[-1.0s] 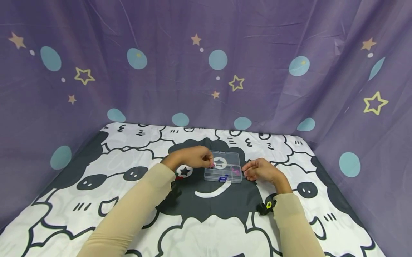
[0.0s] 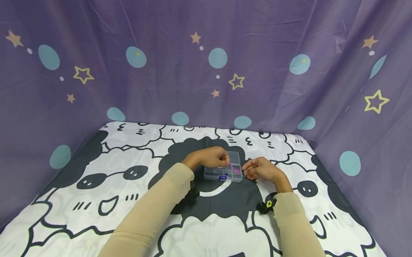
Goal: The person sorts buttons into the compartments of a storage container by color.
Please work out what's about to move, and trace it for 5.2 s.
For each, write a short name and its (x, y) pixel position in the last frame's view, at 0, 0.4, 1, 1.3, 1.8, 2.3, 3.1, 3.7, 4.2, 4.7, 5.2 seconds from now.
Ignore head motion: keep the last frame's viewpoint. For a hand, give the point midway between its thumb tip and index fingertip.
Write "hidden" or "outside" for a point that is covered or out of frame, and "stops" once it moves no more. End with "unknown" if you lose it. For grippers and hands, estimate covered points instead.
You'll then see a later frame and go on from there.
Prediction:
left hand: (222, 165) (227, 166) (229, 167) (228, 167) (225, 167) (213, 164) (188, 163) (172, 164) (166, 168) stops

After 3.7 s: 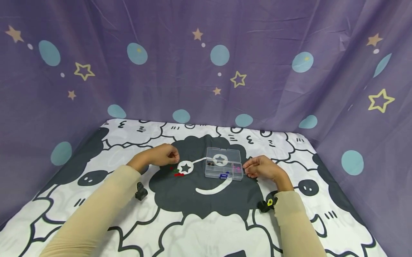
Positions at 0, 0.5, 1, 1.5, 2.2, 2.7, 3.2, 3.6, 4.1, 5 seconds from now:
green button: hidden hidden hidden (171, 165) (171, 165) (171, 164) (176, 163) (181, 161) (191, 160) (209, 162)
left hand: (173, 162) (167, 166) (166, 166) (165, 166) (165, 165) (167, 163) (171, 161) (177, 160) (187, 159) (204, 162)

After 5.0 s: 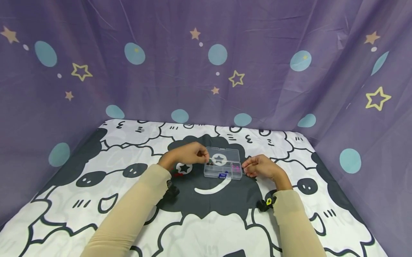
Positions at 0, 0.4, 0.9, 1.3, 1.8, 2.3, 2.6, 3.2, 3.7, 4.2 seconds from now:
green button: (208, 161) (214, 162) (221, 162) (228, 164) (230, 168) (233, 171) (234, 171) hidden hidden hidden
left hand: (203, 161) (209, 163) (215, 163) (221, 165) (225, 166) (228, 169) (228, 170) (226, 169) (217, 167) (204, 164)

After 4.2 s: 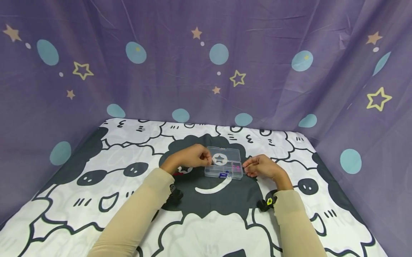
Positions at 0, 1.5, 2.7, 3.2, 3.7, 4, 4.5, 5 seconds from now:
left hand: (205, 164) (175, 163) (168, 171) (168, 171) (168, 171) (168, 171) (167, 171) (168, 168)

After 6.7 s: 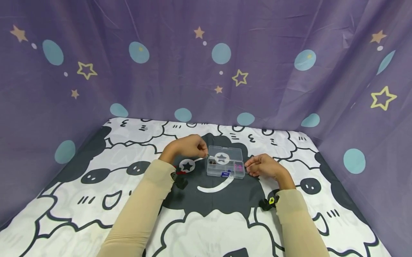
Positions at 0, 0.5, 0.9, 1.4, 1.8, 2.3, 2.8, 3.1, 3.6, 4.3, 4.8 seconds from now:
green button: (207, 158) (214, 159) (223, 161) (231, 164) (234, 169) (236, 171) hidden hidden hidden hidden hidden
left hand: (201, 157) (210, 158) (216, 161) (225, 164) (229, 167) (231, 169) (230, 169) (226, 167) (214, 163) (195, 163) (181, 163)

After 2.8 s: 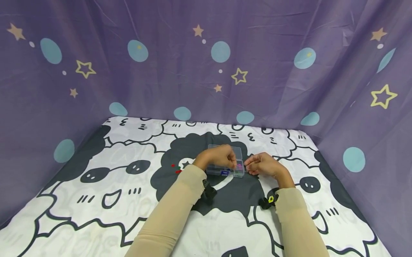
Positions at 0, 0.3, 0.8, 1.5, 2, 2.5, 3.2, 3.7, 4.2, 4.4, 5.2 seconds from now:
left hand: (229, 168) (225, 166) (213, 162) (194, 162) (180, 162) (174, 165) (173, 167) (173, 168) (172, 168) (171, 168) (173, 162)

